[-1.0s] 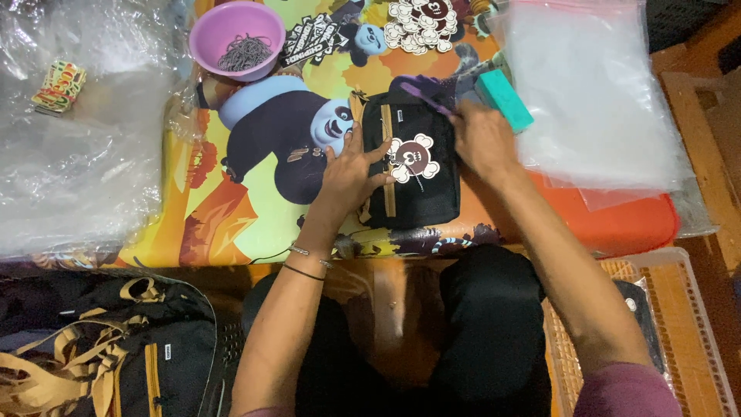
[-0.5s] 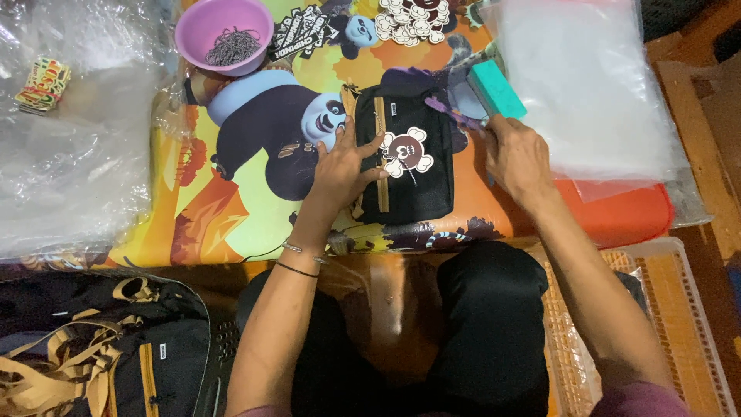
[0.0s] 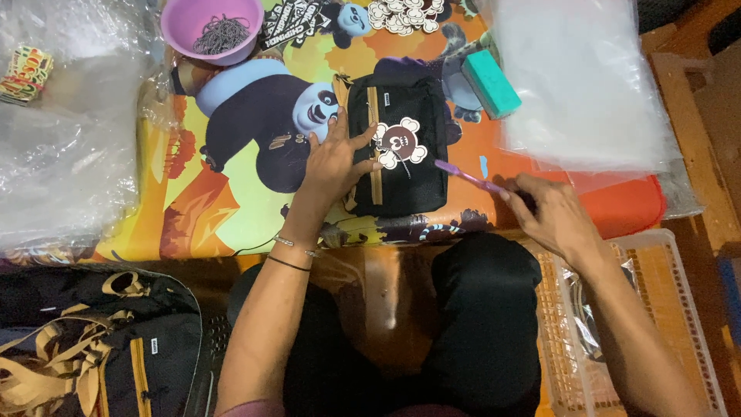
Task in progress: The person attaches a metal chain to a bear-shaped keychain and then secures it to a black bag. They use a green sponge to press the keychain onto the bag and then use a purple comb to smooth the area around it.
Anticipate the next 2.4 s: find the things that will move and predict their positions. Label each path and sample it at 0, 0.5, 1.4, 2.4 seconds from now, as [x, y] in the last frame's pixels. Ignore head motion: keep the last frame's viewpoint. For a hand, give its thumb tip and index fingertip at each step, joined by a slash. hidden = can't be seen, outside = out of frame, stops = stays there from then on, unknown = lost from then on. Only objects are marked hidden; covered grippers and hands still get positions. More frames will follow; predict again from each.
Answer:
purple toothbrush: [477, 182] [402, 178] [411, 194] [389, 119]
left hand: [381, 164]/[378, 124] [351, 148]/[352, 118] [354, 155]/[356, 127] [362, 181]/[337, 117]
right hand: [506, 197]/[507, 198] [437, 182]/[434, 186] [442, 201]/[444, 206] [416, 130]/[416, 130]

